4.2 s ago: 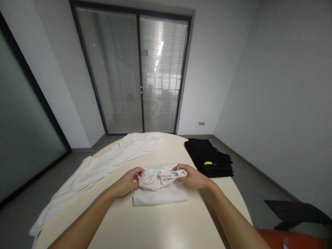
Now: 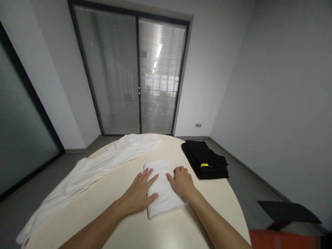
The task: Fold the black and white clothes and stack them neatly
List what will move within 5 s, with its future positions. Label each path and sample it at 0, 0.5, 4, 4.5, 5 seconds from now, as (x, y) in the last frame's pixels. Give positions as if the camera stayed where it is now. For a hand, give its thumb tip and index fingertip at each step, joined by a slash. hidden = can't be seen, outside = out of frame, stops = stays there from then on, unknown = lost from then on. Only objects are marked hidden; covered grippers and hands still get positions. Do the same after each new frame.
white T-shirt: (163, 188) (163, 188) (202, 148) stops
white T-shirt: (91, 172) (91, 172) (98, 166) (99, 167) (100, 173)
left hand: (156, 194)/(158, 175) (156, 204)/(158, 175) (117, 167)/(118, 162) (117, 167)/(119, 163) (122, 164)/(121, 159)
right hand: (168, 173)/(174, 173) (169, 172)/(170, 168) (212, 147)/(214, 148) (200, 144)/(201, 141) (172, 158)/(172, 156)

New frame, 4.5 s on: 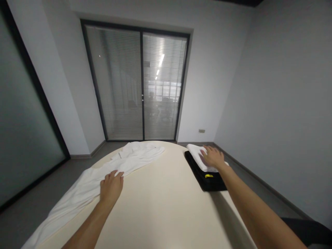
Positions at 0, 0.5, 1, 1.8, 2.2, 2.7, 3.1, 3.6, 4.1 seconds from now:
white T-shirt: (103, 178) (104, 185) (110, 184) (132, 193) (134, 193) (141, 184) (143, 189) stops
left hand: (120, 177)/(122, 173) (125, 175)/(124, 168) (119, 171)/(119, 167) (153, 188)/(157, 183) (142, 175)/(138, 168) (115, 169)/(110, 163) (139, 183)/(140, 178) (141, 182)/(144, 181) (135, 190)/(139, 187)
right hand: (203, 153)/(204, 150) (175, 168)/(174, 166) (169, 182)/(167, 177) (158, 191)/(153, 184) (161, 187)/(159, 186) (186, 174)/(182, 171) (168, 188)/(164, 172) (167, 192)/(165, 188) (182, 181)/(175, 167)

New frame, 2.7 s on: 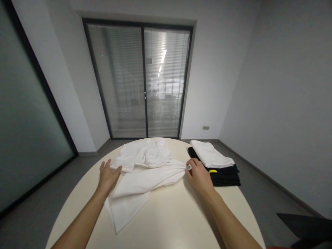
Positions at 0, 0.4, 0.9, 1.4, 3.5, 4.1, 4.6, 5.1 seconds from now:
white T-shirt: (144, 177) (146, 181) (148, 181) (147, 181) (151, 188) (147, 191) (147, 189) (150, 188)
left hand: (119, 163)/(114, 158) (143, 177)/(143, 172) (144, 175)/(147, 175) (138, 184)/(142, 180) (139, 180)/(138, 168) (142, 168)/(135, 161) (143, 168)/(135, 161) (144, 165)/(136, 158)
right hand: (189, 169)/(186, 165) (171, 181)/(168, 167) (170, 186)/(168, 181) (186, 175)/(178, 161) (168, 210)/(160, 192) outside (159, 204)/(160, 195) (174, 174)/(176, 173)

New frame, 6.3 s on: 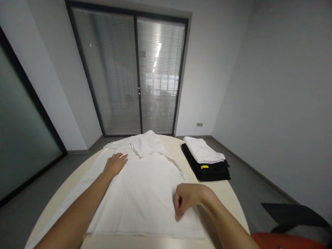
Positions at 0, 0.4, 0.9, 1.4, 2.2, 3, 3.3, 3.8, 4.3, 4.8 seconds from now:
white T-shirt: (139, 182) (138, 185) (136, 195) (132, 205) (135, 197) (132, 195) (131, 196) (131, 194) (129, 190) (129, 186)
left hand: (126, 159)/(127, 155) (130, 166)/(128, 157) (127, 183)/(127, 170) (127, 175)/(128, 173) (133, 173)/(129, 164) (126, 170)/(121, 162) (126, 167)/(122, 160) (136, 165)/(133, 156) (141, 166)/(137, 158) (141, 166)/(137, 158)
right hand: (179, 224)/(180, 217) (161, 202)/(156, 174) (173, 246)/(159, 189) (141, 199)/(146, 184) (186, 156)/(187, 145) (158, 168)/(164, 159) (159, 169)/(162, 160) (157, 172)/(160, 161) (165, 161)/(165, 156) (181, 154)/(181, 152)

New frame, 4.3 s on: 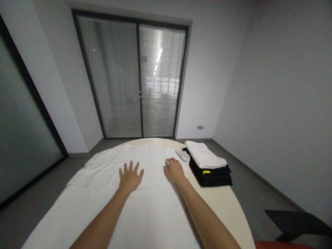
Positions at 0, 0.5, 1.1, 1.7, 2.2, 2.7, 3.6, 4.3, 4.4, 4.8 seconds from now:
white T-shirt: (130, 196) (130, 191) (129, 191) (130, 191) (130, 190) (130, 189) hidden (131, 188) stops
right hand: (166, 166)/(167, 161) (182, 159)/(182, 157) (181, 154)/(182, 145) (182, 153)/(182, 142) (165, 164)/(163, 160) (160, 167)/(159, 164) unknown

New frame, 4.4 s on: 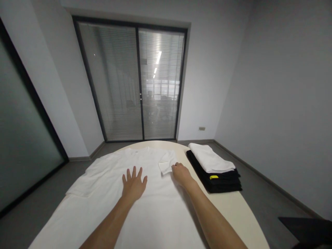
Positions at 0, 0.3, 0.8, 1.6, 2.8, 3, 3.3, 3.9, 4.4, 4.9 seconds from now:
white T-shirt: (131, 199) (131, 199) (132, 197) (131, 196) (132, 199) (133, 200) (133, 200) (133, 200) (133, 200) (138, 200)
right hand: (177, 170)/(174, 170) (173, 167)/(169, 166) (167, 155)/(167, 152) (160, 164)/(166, 157) (161, 162)/(163, 159) (172, 160)/(174, 158) (180, 164)/(183, 163) (174, 161)/(172, 157) (162, 169)/(161, 166) (165, 165)/(166, 163)

